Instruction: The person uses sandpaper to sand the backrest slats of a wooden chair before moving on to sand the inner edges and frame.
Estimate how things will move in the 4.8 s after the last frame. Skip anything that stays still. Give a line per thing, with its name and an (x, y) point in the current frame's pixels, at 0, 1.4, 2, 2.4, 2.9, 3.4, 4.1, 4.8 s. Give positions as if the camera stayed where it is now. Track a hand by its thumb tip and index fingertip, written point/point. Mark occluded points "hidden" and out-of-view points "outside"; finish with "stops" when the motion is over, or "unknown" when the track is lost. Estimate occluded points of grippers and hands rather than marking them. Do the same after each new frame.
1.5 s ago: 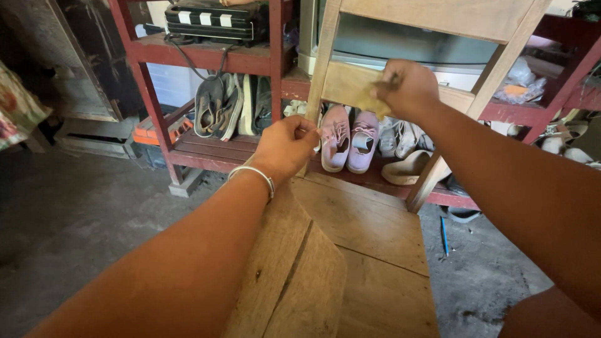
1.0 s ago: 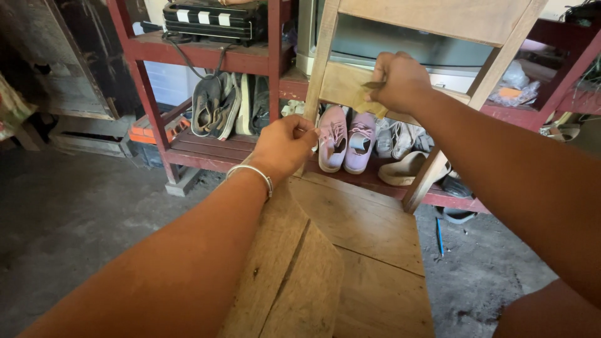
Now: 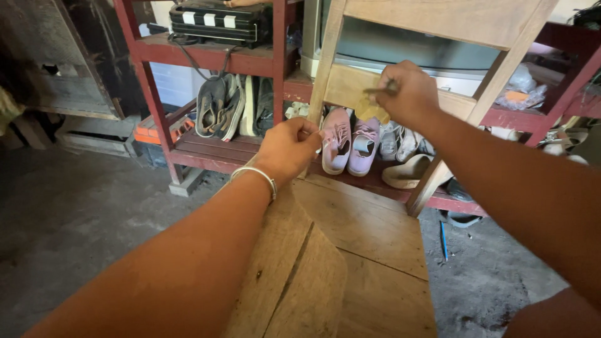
yellow sandpaper piece: (373, 101) (340, 83) (339, 99) (341, 101) (324, 121) (318, 121) (337, 130) (343, 139)
left hand: (323, 135)/(316, 136) (320, 133)/(305, 116) (326, 121)/(328, 129) (318, 109)/(330, 121) (313, 118)/(319, 128) (308, 120)/(317, 122) (325, 129)/(329, 132) (325, 129)/(331, 137)
right hand: (368, 96)/(384, 89) (340, 73)/(350, 66) (339, 92)/(351, 77) (333, 106)/(340, 91) (324, 131)/(321, 111) (320, 155)/(318, 127) (341, 167)/(333, 130) (350, 160)/(334, 138)

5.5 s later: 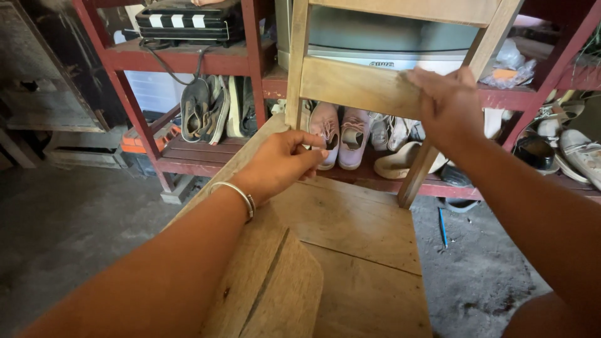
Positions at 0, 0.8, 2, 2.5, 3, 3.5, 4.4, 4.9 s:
yellow sandpaper piece: (413, 80) (429, 77) (440, 76) (434, 79) (426, 81) (408, 81) (399, 77) (435, 81)
left hand: (324, 155)/(322, 148) (330, 159)/(325, 153) (332, 167)/(325, 156) (329, 170)/(325, 157) (331, 171)/(324, 159) (330, 172)/(325, 162) (332, 178)/(323, 165) (332, 183)/(325, 169)
right hand: (423, 92)/(407, 77) (433, 96)/(426, 79) (447, 107)/(442, 69) (446, 106)/(436, 77) (437, 107)/(430, 69) (425, 113)/(409, 69) (402, 72)/(396, 71) (443, 102)/(440, 76)

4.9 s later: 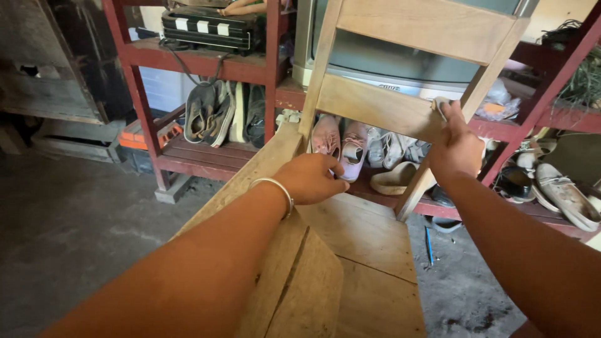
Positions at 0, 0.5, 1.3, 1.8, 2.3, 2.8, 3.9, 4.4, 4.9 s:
yellow sandpaper piece: (440, 107) (422, 102) (438, 107) (399, 97) (382, 89) (442, 105) (413, 101) (389, 90) (441, 108)
right hand: (446, 126)/(445, 103) (424, 105)/(419, 103) (446, 130)/(442, 105) (400, 111)/(399, 90) (390, 108)/(382, 87) (440, 121)/(452, 98) (414, 121)/(417, 91) (392, 103)/(392, 84) (435, 122)/(442, 102)

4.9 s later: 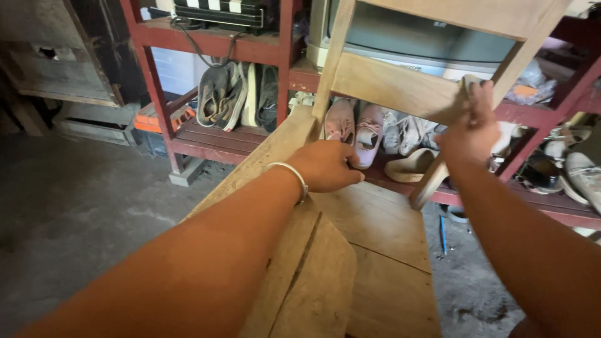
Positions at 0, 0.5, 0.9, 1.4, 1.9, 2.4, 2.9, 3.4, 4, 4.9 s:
yellow sandpaper piece: (469, 88) (459, 89) (406, 69) (466, 89) (456, 87) (432, 77) (452, 89) (464, 87) (448, 82) (462, 87)
right hand: (461, 104)/(470, 81) (446, 119)/(452, 82) (411, 89)/(409, 67) (464, 101)/(466, 84) (459, 117)/(461, 85) (432, 98)/(433, 71) (439, 100)/(456, 76) (466, 99)/(473, 82) (450, 94)/(451, 74) (466, 98)/(466, 79)

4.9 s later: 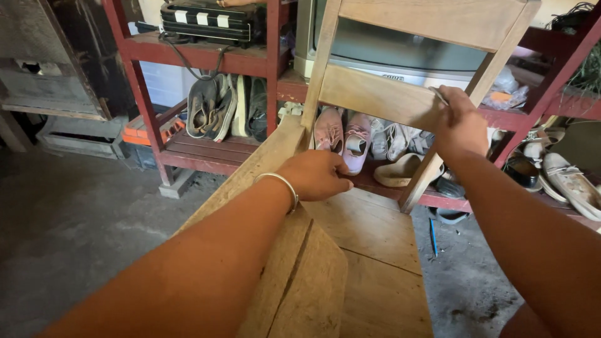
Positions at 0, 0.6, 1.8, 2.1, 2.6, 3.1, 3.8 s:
yellow sandpaper piece: (439, 95) (414, 86) (376, 78) (429, 92) (441, 94) stops
right hand: (443, 105)/(442, 88) (417, 97)/(414, 82) (376, 88)/(372, 73) (429, 108)/(429, 88) (438, 96)/(446, 83) (446, 108)/(449, 90) (444, 104)/(447, 89)

